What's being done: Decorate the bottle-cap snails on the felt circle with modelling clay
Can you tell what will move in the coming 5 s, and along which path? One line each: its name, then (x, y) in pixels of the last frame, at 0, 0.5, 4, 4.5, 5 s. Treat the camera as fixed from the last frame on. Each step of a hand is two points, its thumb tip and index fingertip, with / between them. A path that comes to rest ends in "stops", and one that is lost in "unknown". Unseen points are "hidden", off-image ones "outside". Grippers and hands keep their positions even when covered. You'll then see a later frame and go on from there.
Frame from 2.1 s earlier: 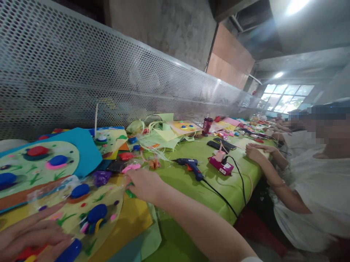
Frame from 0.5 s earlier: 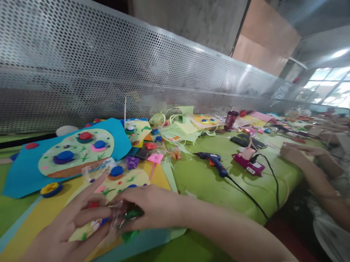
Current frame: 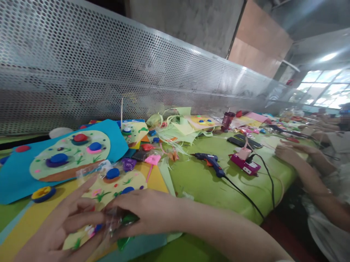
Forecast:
green clay in clear plastic bag: (126, 224) (131, 200) (160, 175) stops
left hand: (106, 215)/(95, 178) (104, 196)/(90, 171) unknown
right hand: (109, 242)/(104, 215) (123, 212)/(117, 188) (120, 227)/(118, 202) (118, 226)/(118, 204) (116, 222)/(124, 202)

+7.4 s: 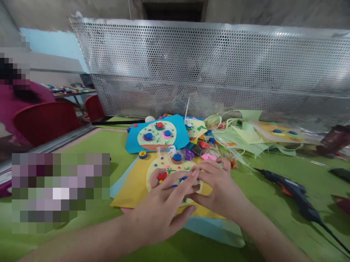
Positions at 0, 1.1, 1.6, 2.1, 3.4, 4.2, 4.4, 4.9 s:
left hand: (191, 204)/(198, 174) (187, 185)/(182, 155) (186, 178)/(190, 162) (188, 186)/(175, 147) (182, 179)/(184, 167) (184, 174)/(178, 174) (180, 167)/(178, 167) (178, 168)/(178, 160)
right hand: (188, 190)/(189, 183) (182, 206)/(186, 196) (184, 194)/(180, 192) (186, 190)/(183, 193) unknown

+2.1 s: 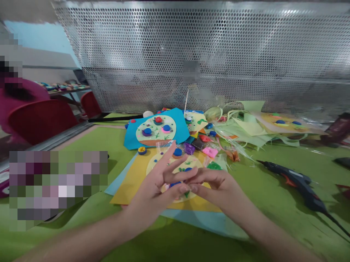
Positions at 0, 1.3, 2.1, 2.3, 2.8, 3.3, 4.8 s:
yellow sheet with felt circle and bottle-cap snails: (172, 173) (172, 173) (172, 173) (172, 173) (172, 173) (177, 179) (174, 178)
light blue paper sheet: (194, 219) (194, 219) (194, 219) (194, 219) (194, 219) (196, 225) (198, 228)
left hand: (189, 183)/(175, 142) (182, 175)/(185, 163) (185, 170)/(179, 170) (181, 163)/(178, 163) (178, 163)/(178, 156) (184, 175)/(182, 158) (156, 185)/(154, 181)

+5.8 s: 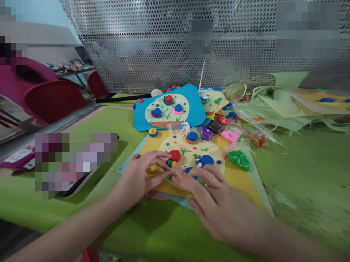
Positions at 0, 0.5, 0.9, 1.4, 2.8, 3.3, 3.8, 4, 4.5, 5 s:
left hand: (170, 171)/(168, 165) (166, 171)/(170, 159) (164, 171)/(167, 162) (163, 170)/(167, 161) (155, 175)/(167, 152) (151, 179)/(166, 153) (150, 178)/(166, 155) (150, 178)/(167, 155) (148, 177)/(164, 156) (157, 176)/(167, 154)
right hand: (195, 194)/(176, 171) (188, 193)/(171, 170) (185, 192)/(170, 170) (184, 191)/(170, 170) (182, 187)/(171, 165) (185, 187)/(171, 165) (180, 192)/(167, 167) (180, 190)/(169, 166) (181, 190)/(168, 165) (183, 188)/(171, 166)

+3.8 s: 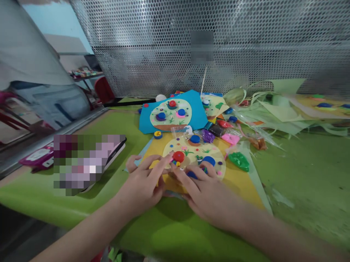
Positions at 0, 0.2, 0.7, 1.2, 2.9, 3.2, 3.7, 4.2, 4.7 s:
right hand: (184, 189)/(172, 167) (184, 188)/(174, 165) (185, 188)/(173, 165) (187, 186)/(176, 165) (210, 161)/(199, 142) (230, 153)/(225, 144) (239, 157)/(230, 152) (236, 150)/(233, 146) (234, 151)/(236, 137)

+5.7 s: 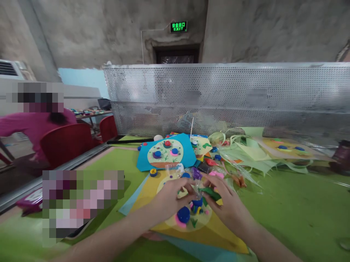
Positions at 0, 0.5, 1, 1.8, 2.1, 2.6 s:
green clay in clear plastic bag: (209, 193) (206, 188) (227, 172) (213, 185) stops
blue bottle cap with yellow clay: (154, 172) (154, 172) (155, 173) (156, 174) (166, 179) (197, 195)
left hand: (196, 196)/(198, 188) (188, 184)/(189, 179) (174, 176)/(173, 173) (161, 173)/(160, 167) (164, 172)/(163, 167) (195, 202)/(198, 201)
right hand: (208, 193)/(201, 175) (204, 193)/(201, 181) (224, 172)/(222, 171) (220, 177)/(218, 168) (218, 178)/(214, 170) (202, 202)/(195, 191)

